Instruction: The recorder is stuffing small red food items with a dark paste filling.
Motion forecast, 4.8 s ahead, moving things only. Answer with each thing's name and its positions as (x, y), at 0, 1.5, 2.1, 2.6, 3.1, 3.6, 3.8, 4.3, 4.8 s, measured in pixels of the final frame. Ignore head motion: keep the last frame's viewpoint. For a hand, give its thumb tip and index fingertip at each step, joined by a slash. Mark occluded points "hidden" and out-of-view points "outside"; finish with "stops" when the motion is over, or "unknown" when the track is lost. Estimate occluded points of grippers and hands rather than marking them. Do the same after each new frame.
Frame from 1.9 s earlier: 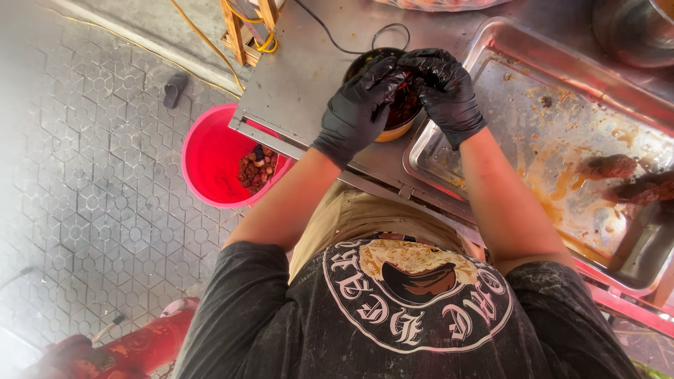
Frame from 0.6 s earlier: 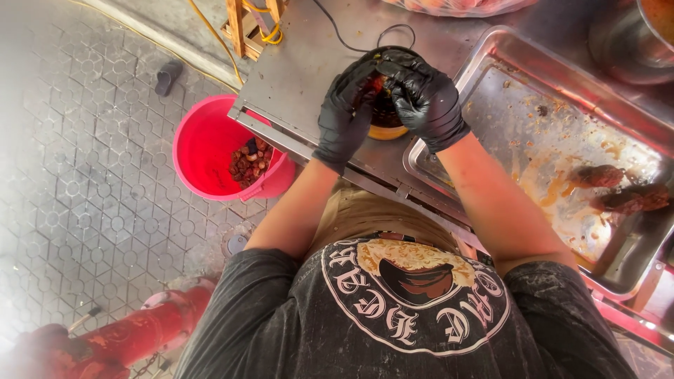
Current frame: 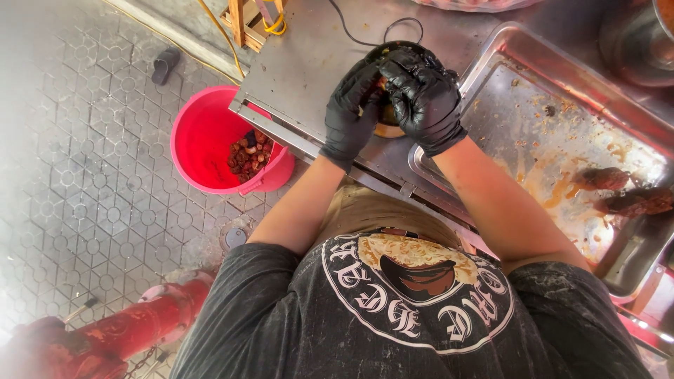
reddish-brown meat piece: (380, 84) (387, 51) (223, 93) hidden hidden hidden hidden hidden hidden
reddish-brown meat piece: (601, 179) (601, 179) (601, 179) (594, 139) (424, 63) (425, 43) (425, 50) (431, 80) (423, 97)
left hand: (371, 98)/(379, 65) (365, 55)/(371, 34) (213, 99)/(219, 91) (269, 85)/(266, 56) (410, 83)/(424, 41) (391, 57)/(400, 22) (389, 45)/(405, 33) (401, 84)/(429, 58) (403, 96)/(420, 71)
right hand: (397, 91)/(383, 64) (426, 35)/(409, 16) (638, 144)/(628, 137) (565, 152)/(584, 123) (432, 73)/(435, 47) (446, 56)/(451, 32) (434, 67)/(437, 31) (436, 89)/(432, 77) (427, 115)/(422, 83)

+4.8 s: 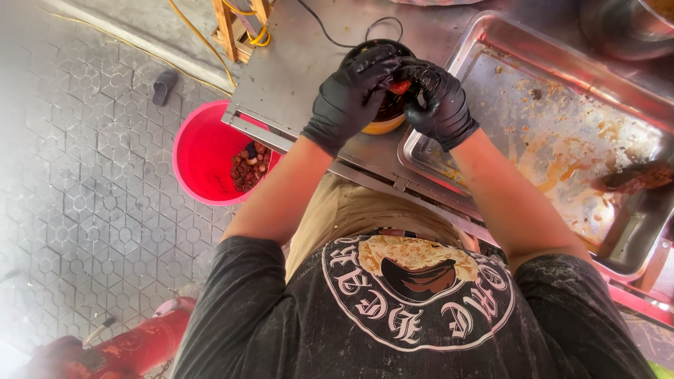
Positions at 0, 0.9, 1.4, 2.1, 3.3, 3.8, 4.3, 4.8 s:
reddish-brown meat piece: (399, 86) (394, 89) (388, 82) (389, 88) (379, 70) (361, 74) (356, 76) (358, 81)
left hand: (382, 88)/(395, 61) (381, 84)/(391, 61) (370, 85)/(386, 59) (373, 92)/(386, 62) (364, 72)/(369, 52) (357, 77)/(355, 60) stops
right hand: (409, 105)/(398, 73) (404, 93)/(398, 74) (401, 90)/(396, 74) (408, 92)/(391, 73) (398, 68)/(380, 47) (380, 74)/(367, 53) (372, 84)/(356, 60) (372, 73)/(358, 59)

